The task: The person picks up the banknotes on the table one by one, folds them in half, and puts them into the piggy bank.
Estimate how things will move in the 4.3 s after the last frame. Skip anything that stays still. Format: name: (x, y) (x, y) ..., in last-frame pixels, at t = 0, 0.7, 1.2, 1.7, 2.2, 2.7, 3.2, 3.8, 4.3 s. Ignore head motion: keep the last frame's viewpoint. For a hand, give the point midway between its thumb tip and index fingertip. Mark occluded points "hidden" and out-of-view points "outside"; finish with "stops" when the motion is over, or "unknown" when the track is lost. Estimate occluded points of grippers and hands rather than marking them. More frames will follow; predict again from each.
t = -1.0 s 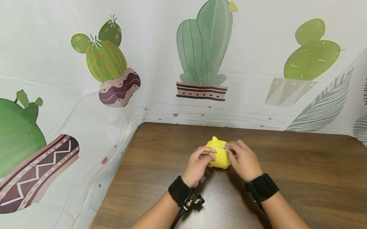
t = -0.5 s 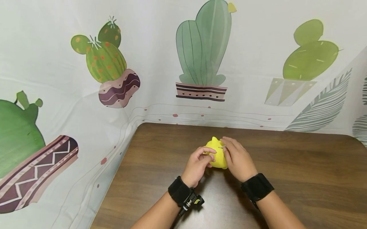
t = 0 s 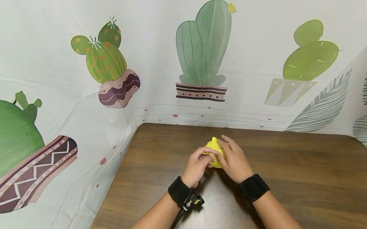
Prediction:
right hand: (214, 146) (213, 146) (217, 151) (220, 155) stops

